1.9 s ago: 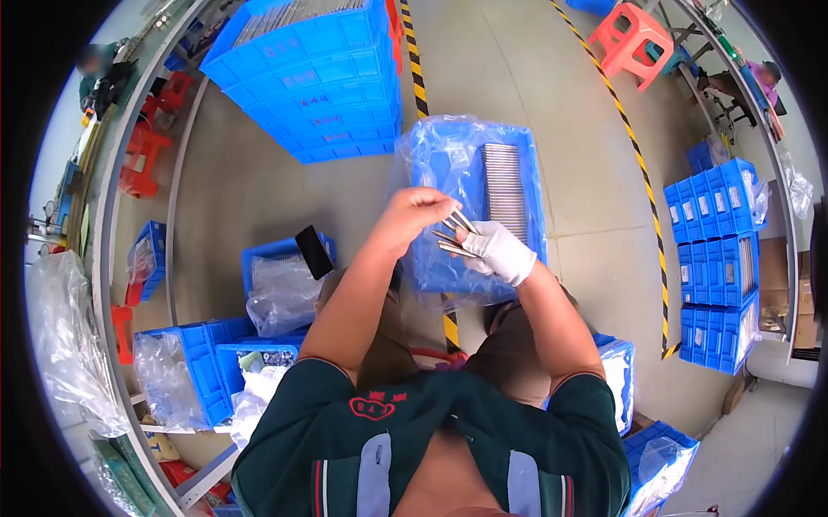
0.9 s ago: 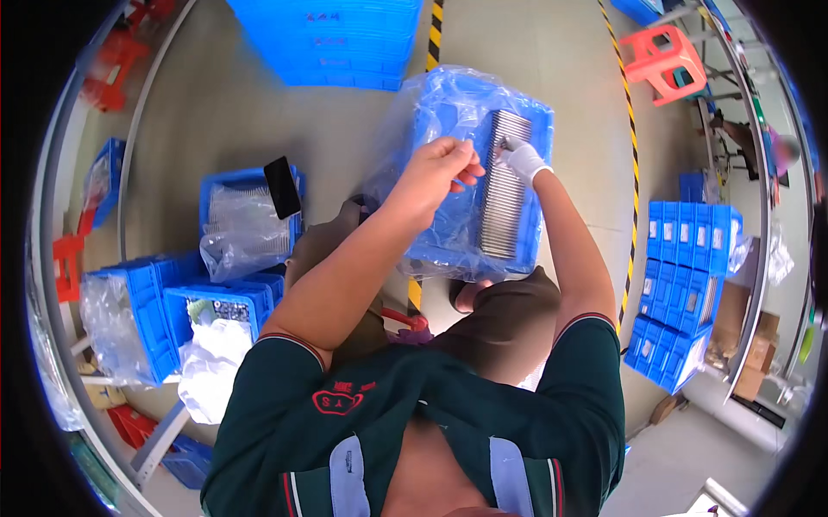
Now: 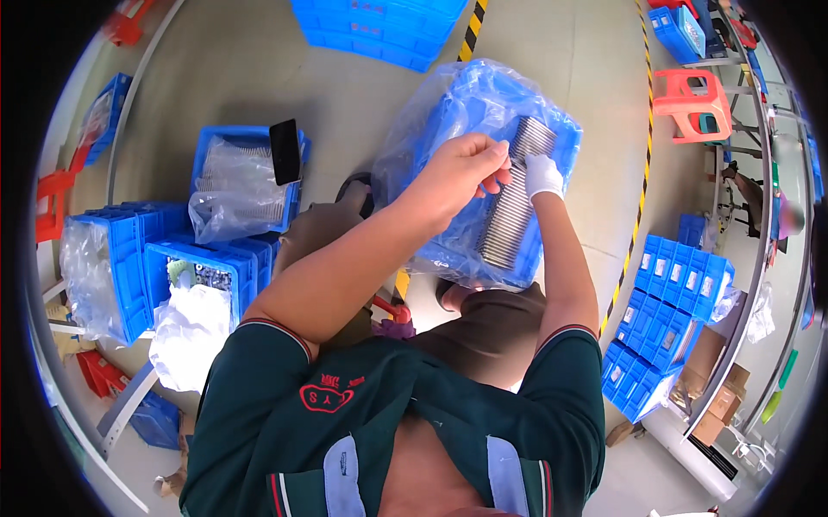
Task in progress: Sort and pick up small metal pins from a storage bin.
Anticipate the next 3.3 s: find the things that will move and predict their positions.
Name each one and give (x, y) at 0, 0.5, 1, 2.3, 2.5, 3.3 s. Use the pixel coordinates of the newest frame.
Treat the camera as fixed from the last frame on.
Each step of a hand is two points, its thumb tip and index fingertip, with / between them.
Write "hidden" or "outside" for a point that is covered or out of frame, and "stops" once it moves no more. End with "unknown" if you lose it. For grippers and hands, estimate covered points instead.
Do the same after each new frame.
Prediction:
left hand: (504, 146)/(508, 167) (507, 148)/(508, 167) (509, 148)/(511, 168) (502, 146)/(503, 167) (499, 144)/(501, 164) (487, 145)/(489, 163)
right hand: (533, 164)/(530, 164) (534, 166)/(533, 171) (540, 166)/(540, 171) (533, 161)/(531, 165) (524, 164)/(527, 160) (509, 152)/(528, 145)

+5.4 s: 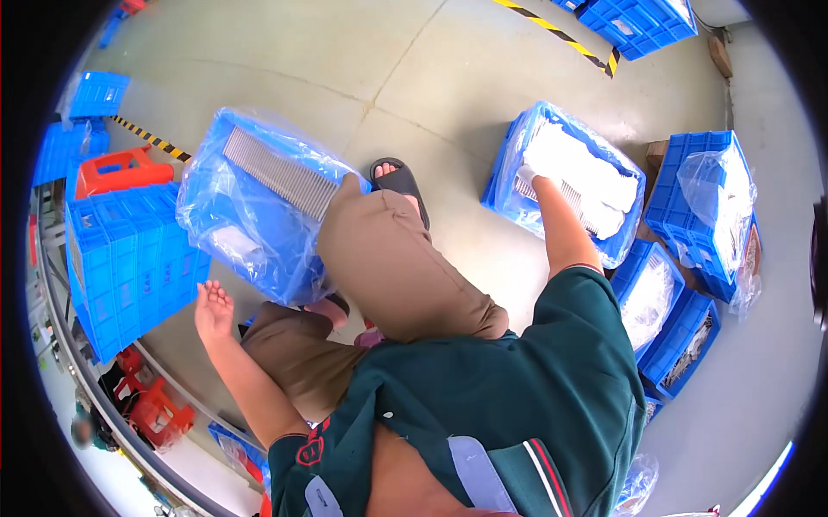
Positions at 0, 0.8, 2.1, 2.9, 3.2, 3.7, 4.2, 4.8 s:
bunch of silver metal pins: hidden hidden (512, 143) (199, 230) (195, 233) (201, 246) (203, 258) (204, 267)
left hand: (198, 284)/(207, 285) (200, 289)/(211, 290) (187, 268)/(197, 264) unknown
right hand: (513, 166)/(515, 167) (513, 172)/(513, 177) (509, 144)/(511, 158) (204, 237)/(211, 235) (202, 240)/(207, 234) (208, 249)/(213, 240) (202, 259)/(215, 258) (200, 268)/(215, 271)

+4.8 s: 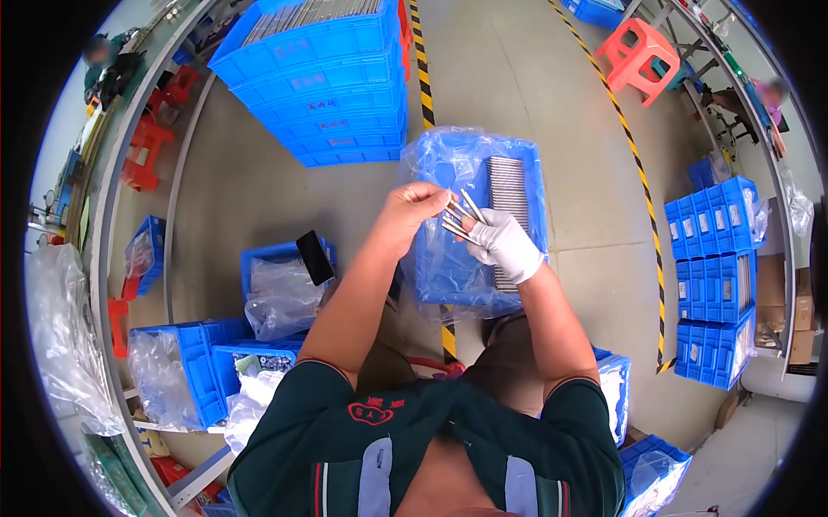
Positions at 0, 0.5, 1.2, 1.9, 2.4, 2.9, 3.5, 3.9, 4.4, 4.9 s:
bunch of silver metal pins: (463, 220) (458, 225) (475, 192) (475, 216) (453, 225) (476, 211) (478, 206) (477, 211) (483, 215) (476, 218)
left hand: (443, 192)/(449, 195) (442, 191)/(447, 195) (442, 193)/(453, 194) (456, 201)/(466, 208) (453, 185)/(453, 192) (441, 186)/(449, 203) (447, 199)/(455, 204) (451, 203)/(457, 206) (445, 196)/(447, 201) (446, 202)/(447, 202)
right hand: (466, 219)/(466, 234) (458, 226)/(458, 241) (472, 200)/(461, 209) (486, 188)/(472, 197) (452, 229)/(444, 241) (473, 218)/(470, 225) (476, 217)/(482, 217) (478, 218)/(483, 212) (480, 221)/(481, 228) (477, 223)/(480, 235)

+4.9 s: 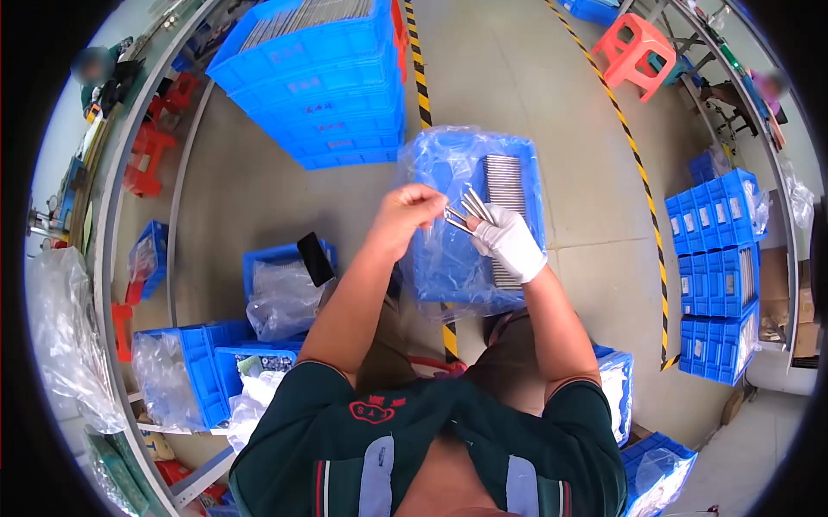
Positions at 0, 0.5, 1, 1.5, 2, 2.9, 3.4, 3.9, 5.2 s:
bunch of silver metal pins: (471, 215) (466, 218) (460, 229) (457, 237) (457, 236) (495, 168) (506, 178) hidden hidden
left hand: (441, 199)/(442, 200) (451, 210)/(452, 209) (445, 204)/(447, 204) (440, 201)/(442, 202) (434, 196)/(438, 198) (434, 180)/(445, 192) unknown
right hand: (472, 220)/(475, 232) (465, 221)/(470, 229) (460, 229)/(464, 243) (456, 236)/(462, 250) (453, 238)/(456, 251) (492, 176)/(491, 172) (511, 182)/(505, 180) (504, 190)/(506, 179) (514, 177)/(514, 179)

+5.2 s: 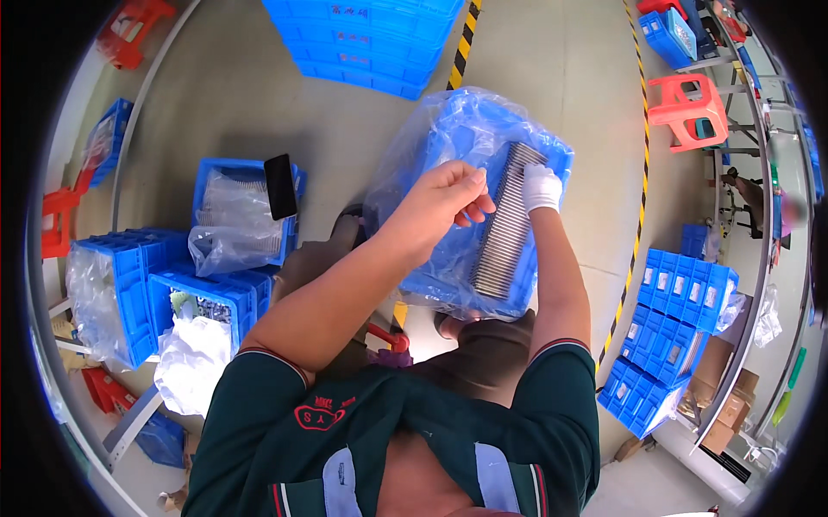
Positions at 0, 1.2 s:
right hand: (533, 172)/(531, 174) (565, 240)/(564, 225)

